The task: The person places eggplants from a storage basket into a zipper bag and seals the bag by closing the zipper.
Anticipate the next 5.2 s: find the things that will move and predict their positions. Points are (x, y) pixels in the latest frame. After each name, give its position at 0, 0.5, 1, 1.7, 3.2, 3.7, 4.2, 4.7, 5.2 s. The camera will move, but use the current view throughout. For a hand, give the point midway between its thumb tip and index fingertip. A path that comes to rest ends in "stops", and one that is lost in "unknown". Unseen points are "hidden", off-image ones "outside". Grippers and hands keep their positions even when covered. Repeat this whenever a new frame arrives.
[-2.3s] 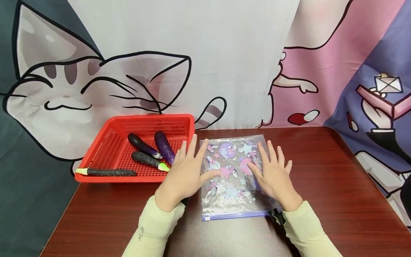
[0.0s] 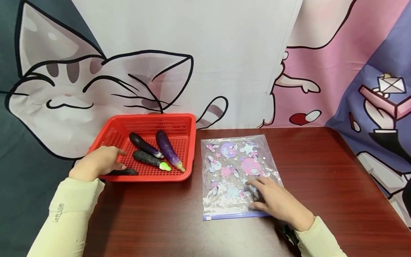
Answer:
dark green cucumber: (118, 172) (120, 171) (117, 170) (114, 168) (134, 170) (158, 177) (179, 187) (200, 194) (217, 200)
left hand: (123, 162) (118, 169) (113, 169) (111, 168) (133, 169) (157, 177) (180, 187) (199, 197) (214, 204)
right hand: (248, 195) (250, 207) (252, 211) (255, 209) (255, 202) (252, 200) (252, 196) stops

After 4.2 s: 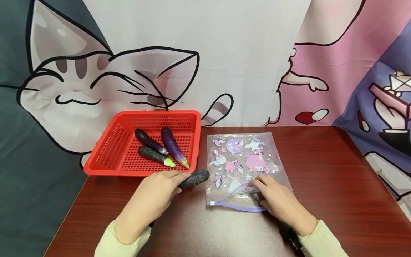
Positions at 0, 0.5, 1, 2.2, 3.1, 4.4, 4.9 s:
dark green cucumber: (185, 182) (204, 191) (221, 197) (238, 194) (244, 190) (248, 187) (250, 185)
left hand: (184, 183) (203, 194) (218, 201) (235, 201) (241, 195) (248, 192) (248, 189)
right hand: (256, 195) (255, 194) (255, 194) (253, 191) (253, 189) (255, 184) (257, 184)

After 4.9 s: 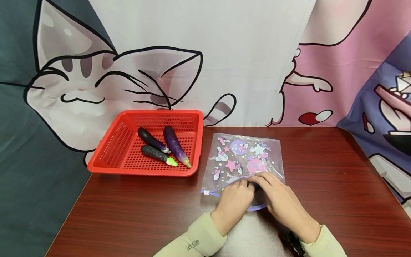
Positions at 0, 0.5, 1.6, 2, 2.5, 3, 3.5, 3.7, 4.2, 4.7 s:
left hand: (250, 189) (249, 191) (239, 197) (225, 185) (205, 165) (191, 148) (182, 134) (181, 132) (178, 139) (179, 146)

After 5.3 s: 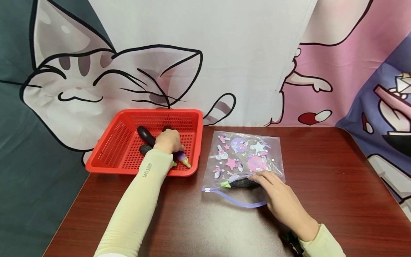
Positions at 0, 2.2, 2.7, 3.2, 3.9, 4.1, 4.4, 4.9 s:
large purple eggplant: (178, 151) (176, 137) (180, 132) (184, 135) (200, 148) (203, 153) (209, 163) (217, 178)
left hand: (180, 147) (180, 133) (183, 131) (187, 136) (200, 157) (204, 163) (208, 174) (214, 188)

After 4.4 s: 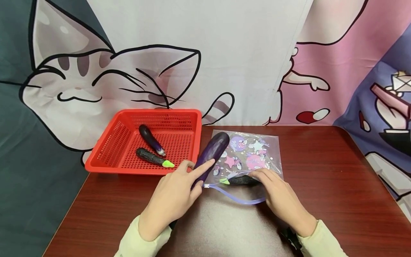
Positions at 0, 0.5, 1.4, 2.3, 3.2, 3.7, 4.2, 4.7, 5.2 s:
dark green cucumber: (244, 181) (244, 181) (244, 181) (244, 181) (244, 181) (237, 177) (240, 173) (243, 171) (246, 168)
large purple eggplant: (207, 161) (215, 175) (223, 190) (226, 198) (232, 194) (234, 191) (238, 189) (241, 185) (243, 182)
left hand: (207, 172) (213, 186) (221, 202) (222, 210) (227, 205) (230, 202) (234, 199) (239, 196) (241, 194)

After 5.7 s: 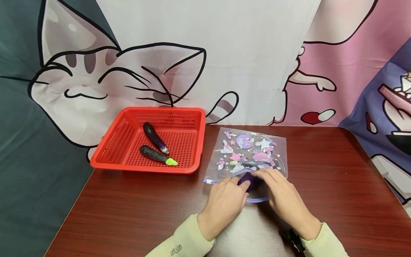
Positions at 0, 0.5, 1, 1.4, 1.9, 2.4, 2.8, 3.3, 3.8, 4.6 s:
dark green cucumber: (252, 166) (253, 163) (255, 162) (257, 162) stops
large purple eggplant: (249, 179) (250, 177) (252, 177) (254, 175) (255, 174) (255, 174) (256, 173) stops
left hand: (247, 190) (250, 187) (254, 184) (253, 183) (254, 182) (255, 181) (256, 181) (254, 183) (252, 186) (246, 190)

